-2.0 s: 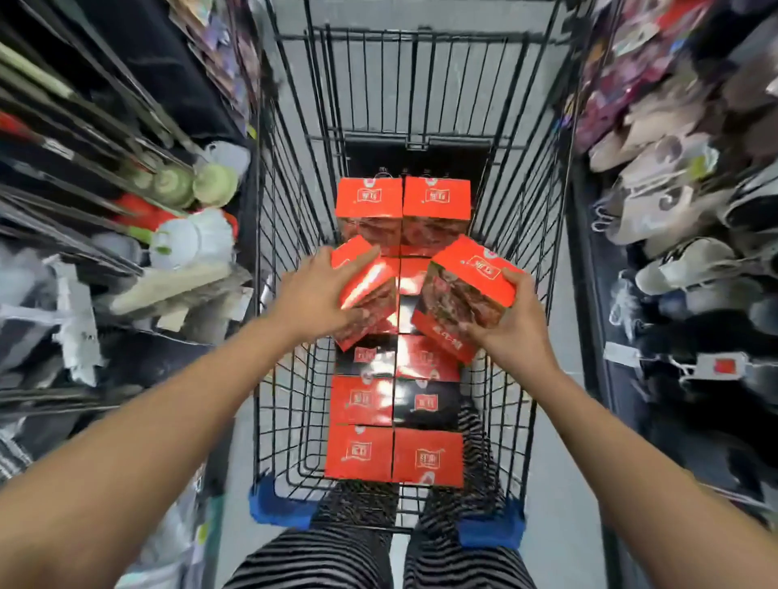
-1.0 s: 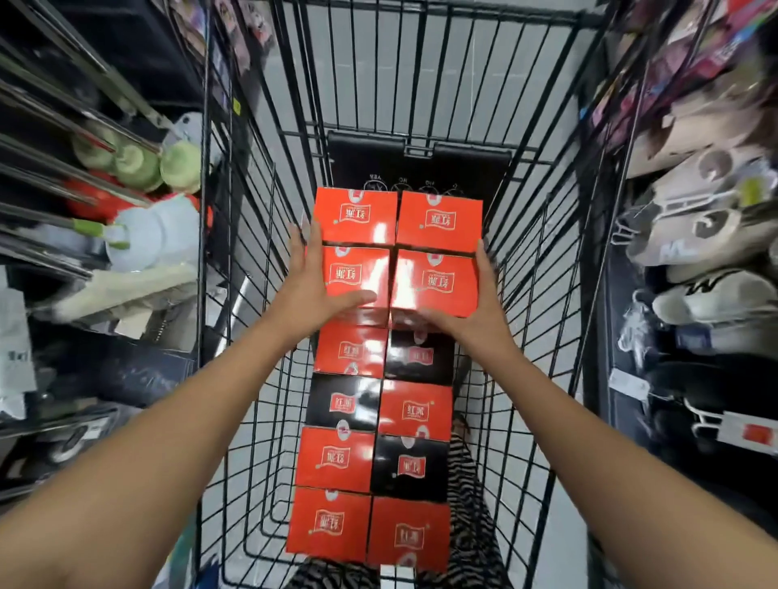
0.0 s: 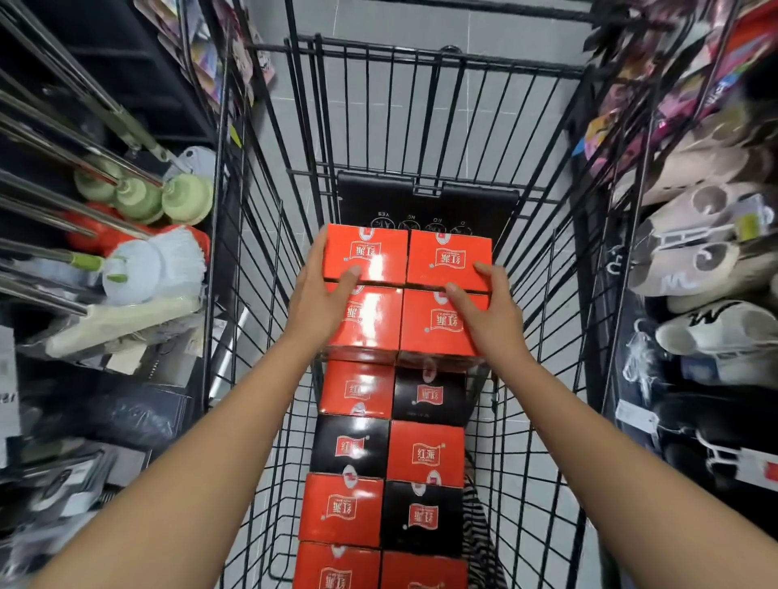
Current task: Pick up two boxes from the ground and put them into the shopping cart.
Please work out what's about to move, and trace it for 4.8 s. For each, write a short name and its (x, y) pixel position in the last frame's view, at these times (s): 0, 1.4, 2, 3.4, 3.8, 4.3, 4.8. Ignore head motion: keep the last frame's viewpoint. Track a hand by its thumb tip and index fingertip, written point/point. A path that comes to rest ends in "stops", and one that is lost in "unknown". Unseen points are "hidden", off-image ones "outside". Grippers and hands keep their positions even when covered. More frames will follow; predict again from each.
red snack box: (365, 321) (359, 337) stops
left hand: (363, 262)/(334, 229) (277, 461)/(240, 389) outside outside outside outside outside
right hand: (447, 284)/(471, 261) (333, 481)/(357, 410) outside outside outside outside outside

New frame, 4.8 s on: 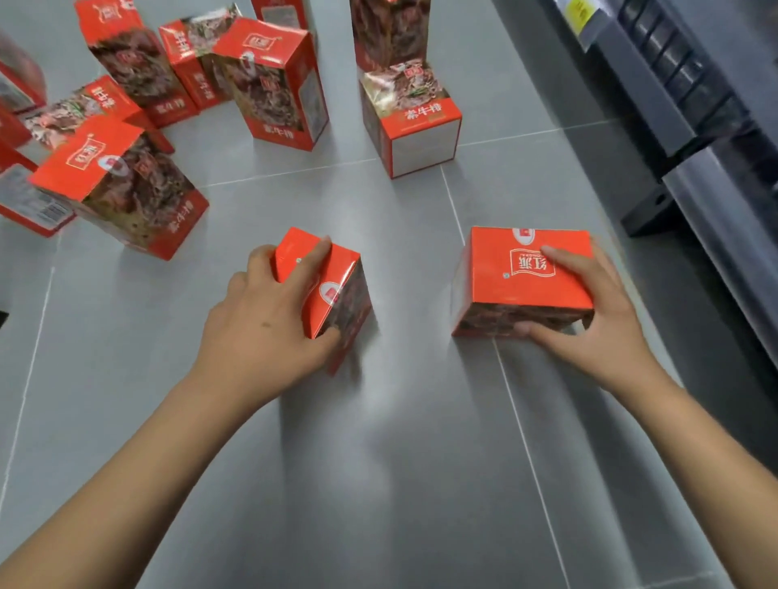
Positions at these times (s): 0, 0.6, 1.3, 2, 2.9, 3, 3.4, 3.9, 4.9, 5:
red snack box: (523, 281) (492, 304) hidden hidden hidden hidden hidden hidden hidden hidden
right hand: (515, 325)/(538, 249) (478, 329)/(525, 269) unknown

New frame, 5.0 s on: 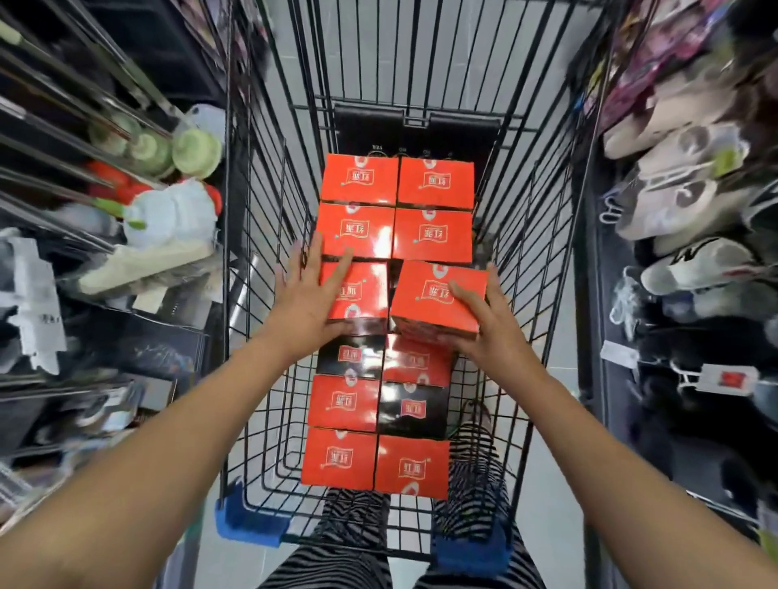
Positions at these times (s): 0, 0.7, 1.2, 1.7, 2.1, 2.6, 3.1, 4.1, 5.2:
red snack box: (438, 304) (429, 293) stops
left hand: (354, 323)/(351, 245) (351, 321)/(334, 236) (351, 317)/(328, 240) (361, 347)/(306, 290) outside/(192, 585) outside outside outside outside
right hand: (443, 340)/(442, 282) (421, 309)/(472, 245) (415, 302)/(466, 245) (414, 351)/(429, 294) (317, 586)/(309, 479) outside outside outside outside

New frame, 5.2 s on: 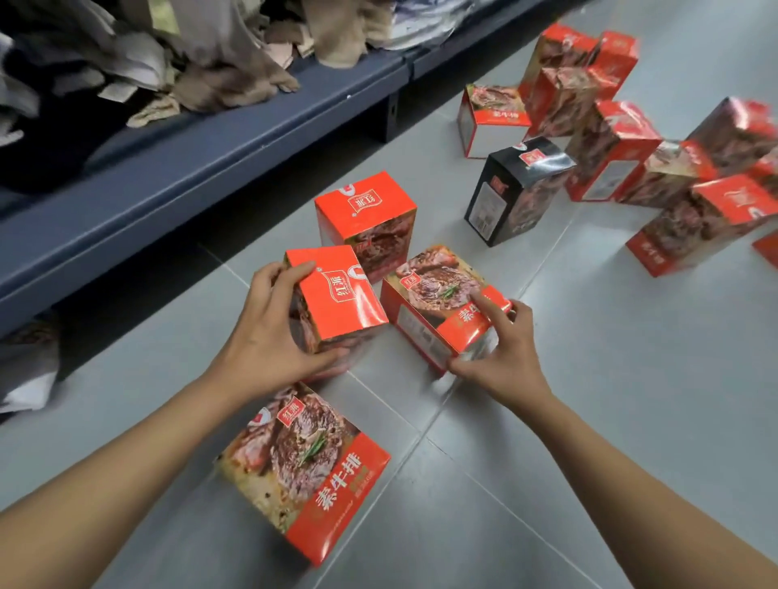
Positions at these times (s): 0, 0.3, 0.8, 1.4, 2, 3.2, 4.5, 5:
red snack box: (334, 301) (378, 321) (398, 344) (393, 351) (358, 310) hidden hidden hidden
red snack box: (442, 304) (494, 331) (527, 340) (506, 375) (525, 390) hidden hidden hidden
left hand: (348, 359)/(311, 262) (391, 384)/(357, 282) (412, 406)/(381, 304) (419, 424)/(404, 290) (416, 369)/(393, 279) unknown
right hand: (443, 363)/(468, 295) (490, 311)/(526, 281) (522, 377)/(571, 337) (467, 371)/(525, 310) (493, 388)/(534, 308) unknown

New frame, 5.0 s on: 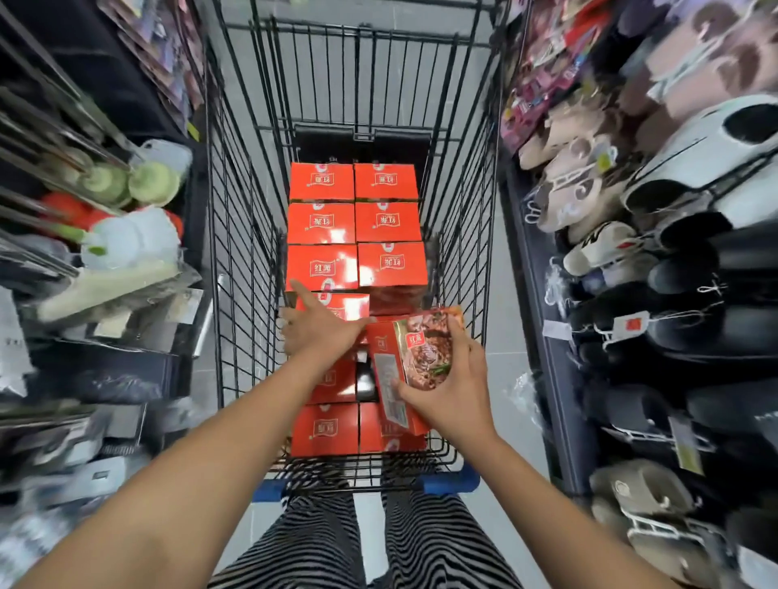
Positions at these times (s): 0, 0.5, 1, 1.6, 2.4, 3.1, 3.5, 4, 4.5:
red snack box: (413, 364) (414, 360) (420, 322) (423, 301) (390, 318) (387, 307) stops
left hand: (375, 317)/(290, 279) (363, 311)/(279, 277) (443, 318)/(415, 265) (414, 343)/(436, 249) (334, 344)/(324, 268) (340, 342)/(289, 258) (347, 339)/(292, 264) (315, 332)/(245, 281) outside
right hand: (396, 383)/(450, 313) (393, 379)/(459, 315) (390, 355)/(466, 277) (429, 344)/(432, 257) (401, 350)/(405, 286) (368, 333)/(427, 254) (374, 334)/(424, 257) (357, 318)/(370, 266) outside/(123, 579)

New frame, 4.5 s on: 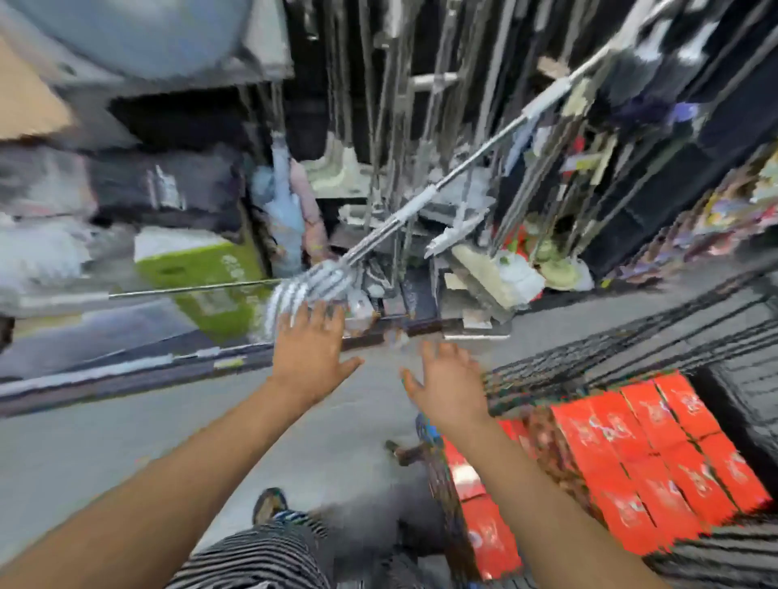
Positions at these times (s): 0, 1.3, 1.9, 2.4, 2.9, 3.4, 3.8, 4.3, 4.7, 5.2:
left hand: (364, 354)/(340, 299) outside outside outside outside outside outside outside unknown
right hand: (402, 369)/(423, 349) outside outside outside outside outside outside outside unknown

